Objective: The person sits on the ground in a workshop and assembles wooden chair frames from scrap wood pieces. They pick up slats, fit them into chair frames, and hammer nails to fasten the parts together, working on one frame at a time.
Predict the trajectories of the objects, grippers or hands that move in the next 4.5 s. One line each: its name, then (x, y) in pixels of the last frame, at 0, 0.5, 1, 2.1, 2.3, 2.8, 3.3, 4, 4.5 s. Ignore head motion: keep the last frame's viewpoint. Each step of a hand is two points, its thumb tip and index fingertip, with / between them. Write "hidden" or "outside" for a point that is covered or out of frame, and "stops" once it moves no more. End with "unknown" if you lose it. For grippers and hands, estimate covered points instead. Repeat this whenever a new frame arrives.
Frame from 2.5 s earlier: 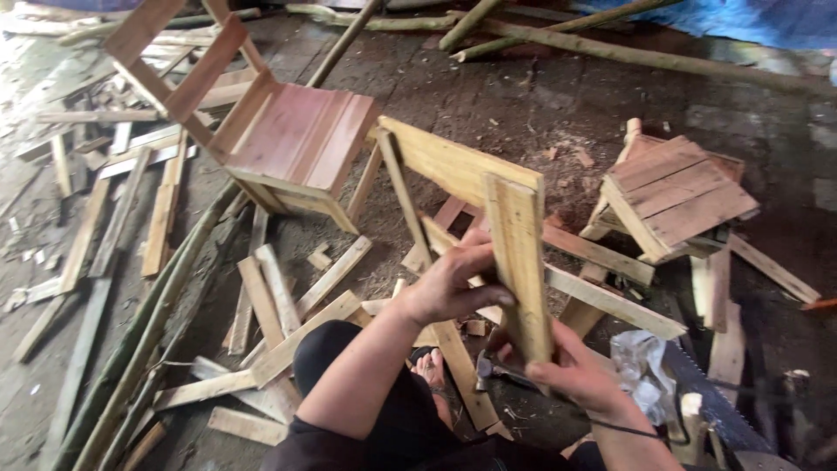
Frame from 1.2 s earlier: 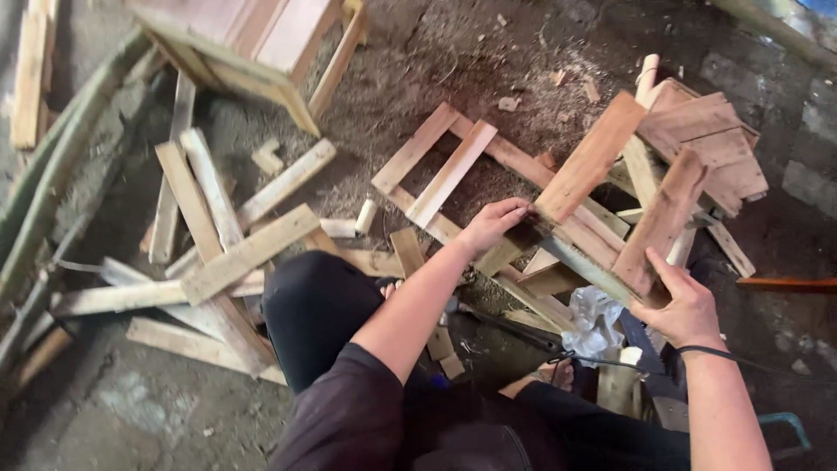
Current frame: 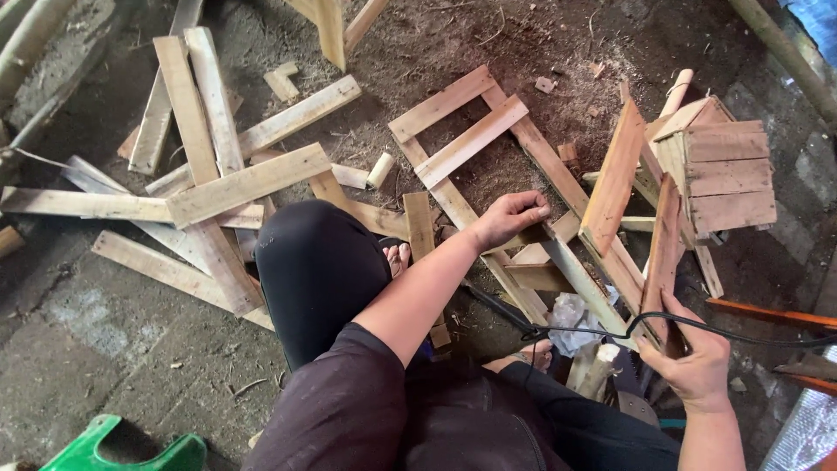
wooden chair side frame with two wide slats: (630, 222) (606, 243) (638, 224) (608, 225) (609, 229) (602, 229) (596, 221) (599, 215) (604, 211)
left hand: (547, 211)/(547, 218) (548, 216)/(547, 223) (542, 208)/(551, 215) (548, 202)/(556, 211) (548, 202)/(558, 207) (546, 199)/(550, 208) (540, 195)/(553, 208) (541, 195)/(555, 203) (546, 195)/(560, 195)
right hand: (642, 344)/(664, 296) (629, 350)/(648, 298) (629, 319)/(658, 282) (615, 317)/(638, 279) (616, 316)/(636, 277) (607, 318)/(628, 280) (595, 317)/(619, 281) (591, 315)/(611, 277) (593, 311)/(614, 274)

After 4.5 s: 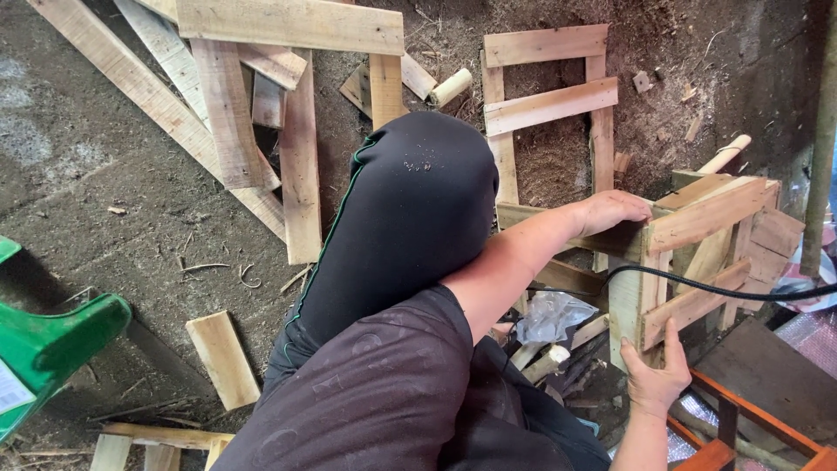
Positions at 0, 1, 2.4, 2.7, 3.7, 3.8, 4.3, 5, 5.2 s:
left hand: (643, 216)/(652, 221) (639, 204)/(647, 216) (649, 221)/(665, 228) (668, 230)/(666, 235) (660, 234)/(667, 235) stops
right hand: (628, 345)/(671, 321) (626, 359)/(672, 336) (634, 352)/(677, 328) (633, 354)/(677, 329) (645, 361)/(685, 329) stops

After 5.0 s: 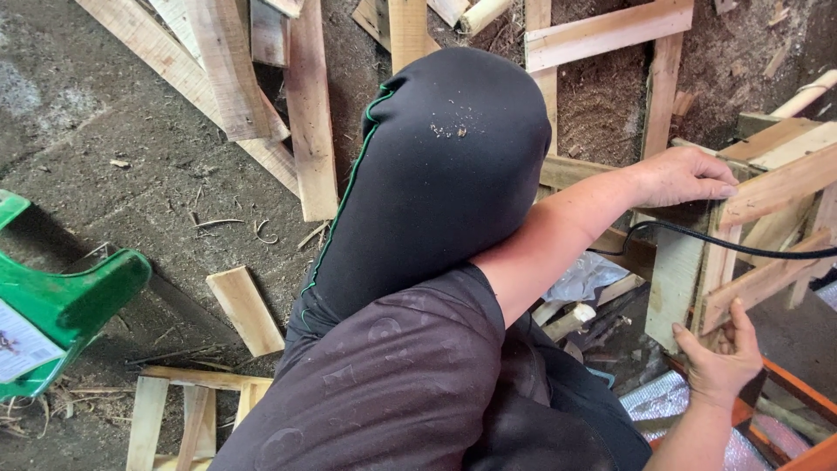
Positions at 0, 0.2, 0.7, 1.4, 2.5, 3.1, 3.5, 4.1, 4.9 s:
wooden chair side frame with two wide slats: (765, 238) (764, 240) (800, 222) (781, 257) (789, 228) (784, 256) (816, 280) (818, 273) (808, 262)
claw hammer with dark handle: hidden hidden hidden (587, 288) (587, 288) (587, 288) (587, 288) (613, 381) outside
left hand: (727, 195)/(732, 196) (727, 194)/(733, 195) (764, 284)/(776, 278) (695, 256)/(708, 263) (714, 233)/(721, 244) (695, 249)/(713, 258) (725, 279)/(746, 277) (716, 276)/(736, 268) (719, 266)/(729, 259)
right hand: (682, 331)/(735, 302) (681, 332)/(733, 303) (682, 333)/(724, 305) (653, 341)/(709, 310) (500, 354)/(514, 349) (673, 367)/(656, 343) (494, 261)/(499, 240) (569, 354)/(547, 366) (706, 413)/(738, 392)

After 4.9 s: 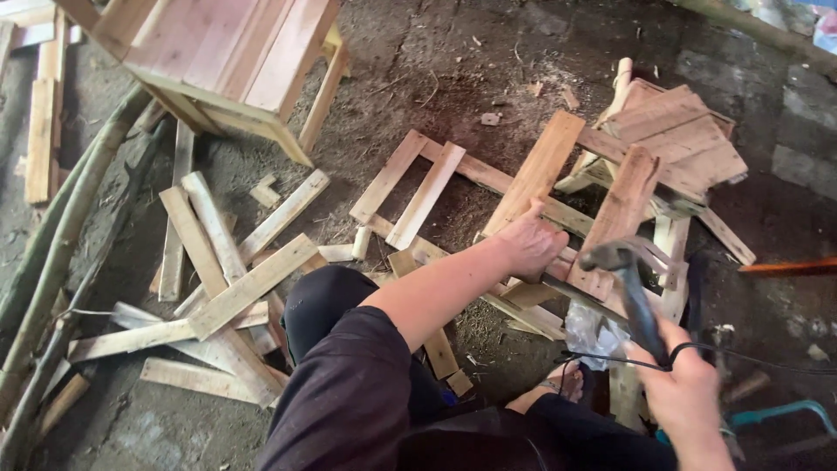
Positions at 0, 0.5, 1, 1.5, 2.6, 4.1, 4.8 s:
wooden chair side frame with two wide slats: (586, 209) (585, 203) (583, 199) (577, 199) (573, 197) stops
claw hammer with dark handle: (634, 298) (595, 294) (598, 295) (594, 295) (579, 292) (627, 286) (633, 299)
right hand: (639, 360)/(655, 323) (608, 353)/(617, 313) (605, 353)/(615, 319) (599, 354)/(618, 317) (592, 347)/(604, 311) (619, 351)/(635, 313) (612, 356)/(636, 310)

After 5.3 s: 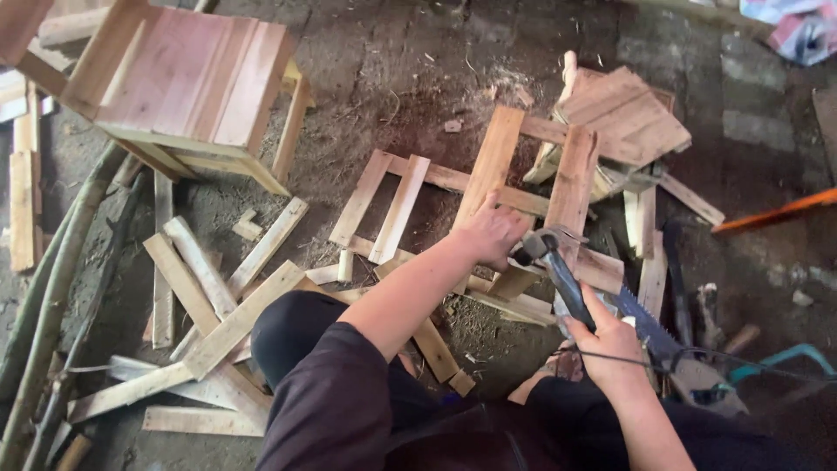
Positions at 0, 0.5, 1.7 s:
right hand: (572, 326)/(581, 285) (584, 319)/(586, 273) (594, 328)/(598, 282)

